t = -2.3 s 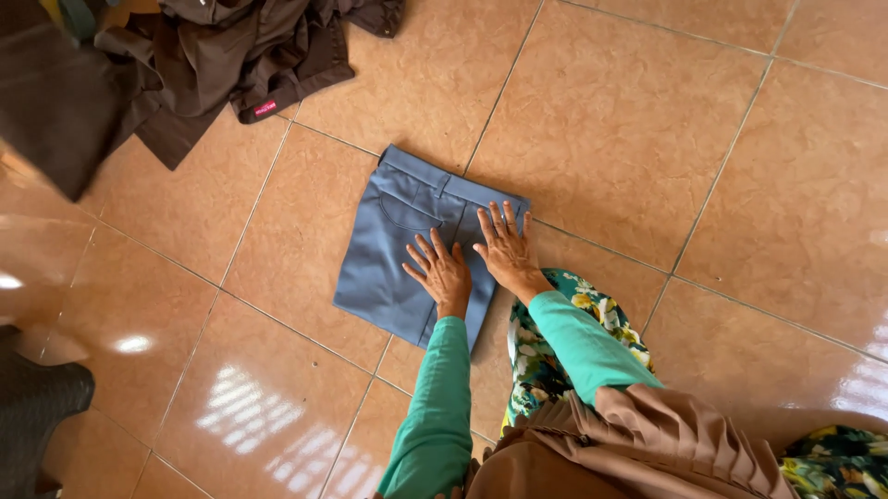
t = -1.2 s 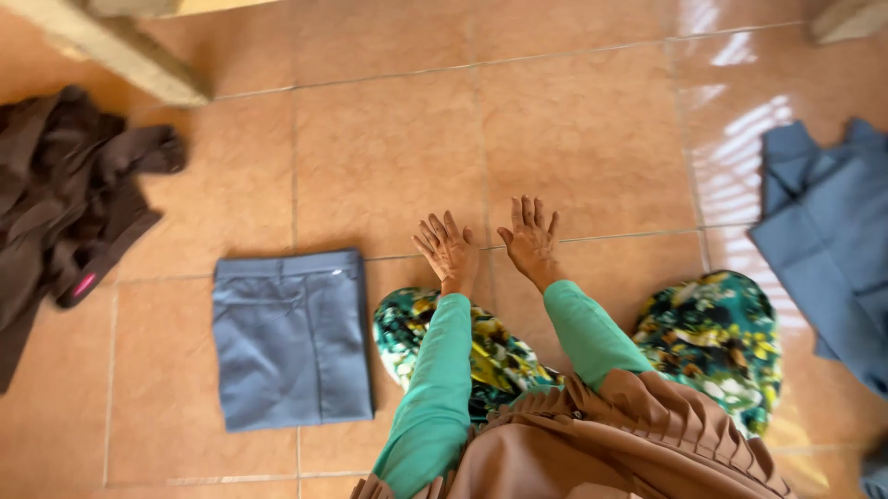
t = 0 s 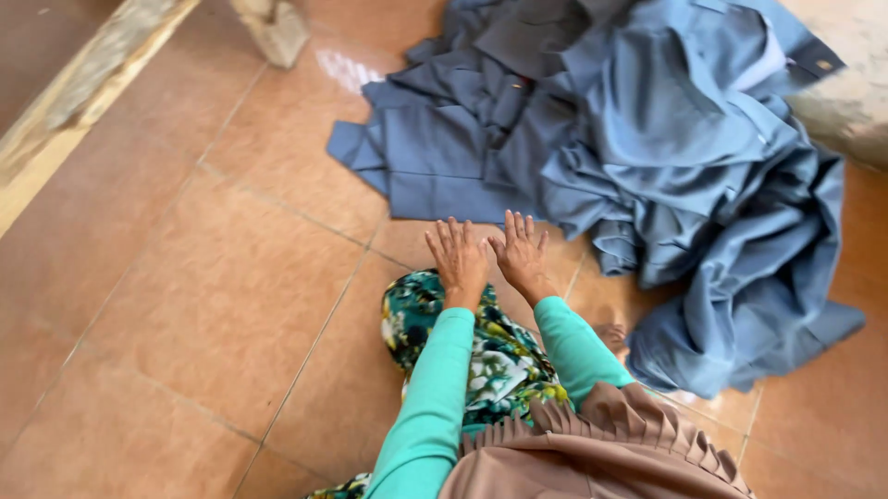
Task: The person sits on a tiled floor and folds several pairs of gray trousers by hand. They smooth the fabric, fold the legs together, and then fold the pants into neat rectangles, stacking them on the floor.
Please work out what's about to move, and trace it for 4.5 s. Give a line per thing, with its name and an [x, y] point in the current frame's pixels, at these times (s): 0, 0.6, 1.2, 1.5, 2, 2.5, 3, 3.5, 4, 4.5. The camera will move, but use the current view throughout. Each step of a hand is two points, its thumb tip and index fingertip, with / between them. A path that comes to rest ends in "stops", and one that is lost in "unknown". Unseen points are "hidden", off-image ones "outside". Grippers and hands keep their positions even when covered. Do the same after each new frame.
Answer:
blue-gray trousers: [735, 298] [735, 298] [685, 243] [618, 253] [608, 258] [558, 273] [568, 246] [571, 246] [559, 263] [530, 256]
left hand: [484, 243]/[465, 223] [559, 284]/[549, 268] [579, 303]/[575, 269] [472, 238]/[457, 243] [486, 279]/[455, 226] [397, 269]/[383, 235] [431, 303]/[434, 282] [380, 252]/[372, 260] [389, 244]/[379, 260] [321, 269]/[312, 278]
right hand: [490, 239]/[508, 214] [652, 295]/[691, 258] [616, 203]/[621, 188] [555, 200]/[565, 174] [512, 203]/[502, 181] [487, 240]/[477, 213] [471, 244]/[471, 231] [439, 198]/[441, 193] [403, 279]/[400, 264] [400, 278]/[395, 264]

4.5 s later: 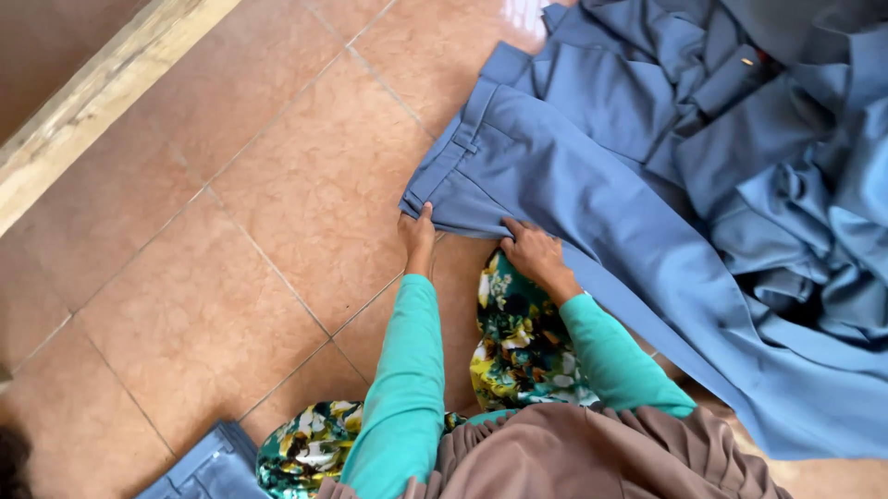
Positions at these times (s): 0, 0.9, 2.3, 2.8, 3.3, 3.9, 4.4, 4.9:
blue-gray trousers: [645, 263] [534, 217] [522, 145] [432, 216] [340, 281] [331, 284] [314, 281] [303, 290]
left hand: [426, 199]/[412, 204] [326, 275]/[324, 281] [409, 201]/[426, 219] [312, 309]/[326, 324] [222, 390]/[246, 397] [322, 314]/[333, 328] [303, 337]/[315, 335] [272, 356]/[242, 363]
right hand: [504, 239]/[502, 221] [426, 270]/[401, 244] [495, 177]/[474, 145] [396, 276]/[357, 248] [382, 312]/[349, 305] [447, 271]/[426, 264] [445, 217]/[436, 213] [441, 250]/[432, 247]

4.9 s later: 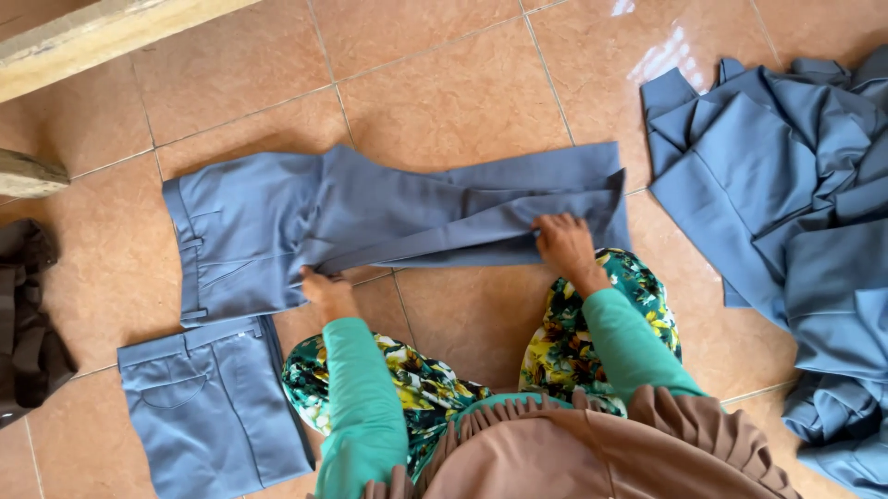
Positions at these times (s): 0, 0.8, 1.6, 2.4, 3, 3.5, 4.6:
blue-gray trousers: [402, 215] [370, 222] [385, 233] [377, 233] [386, 232] [379, 223] [384, 233]
left hand: [325, 266]/[297, 260] [421, 203]/[429, 183] [475, 285]/[474, 283] [409, 264]/[431, 267] [404, 260]/[398, 271] [390, 257]/[385, 260] [405, 281]/[405, 293]
right hand: [543, 234]/[536, 228] [564, 212]/[570, 212] [575, 198]/[585, 191] [520, 137]/[518, 126] [576, 219]/[587, 213] [588, 207]/[592, 195] [591, 198]/[603, 195]

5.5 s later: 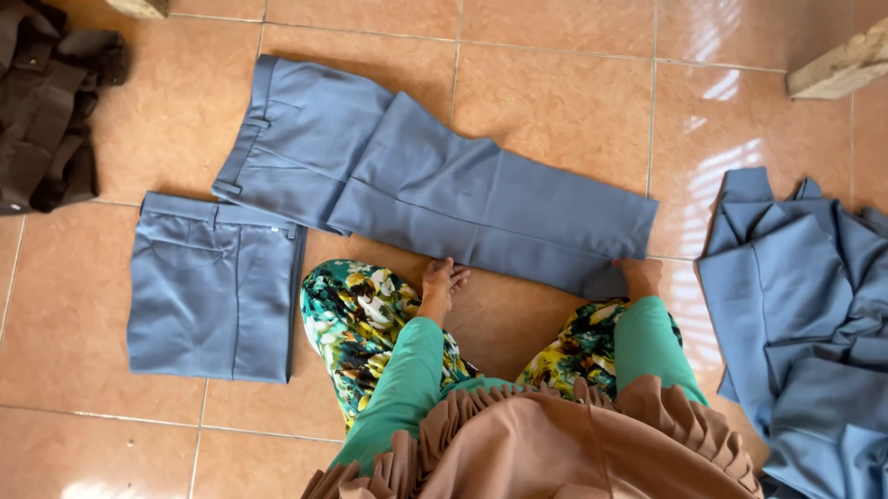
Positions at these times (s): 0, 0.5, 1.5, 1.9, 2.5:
blue-gray trousers: [433, 187] [453, 191] [417, 193] stops
left hand: [450, 257]/[448, 262] [467, 247]/[483, 261] [343, 210]/[297, 225] [511, 245]/[514, 217] [464, 163]/[475, 156]
right hand: [612, 261]/[638, 264] [680, 240]/[680, 237] [574, 255]/[587, 252] [544, 230]/[559, 207] [510, 214]/[518, 190]

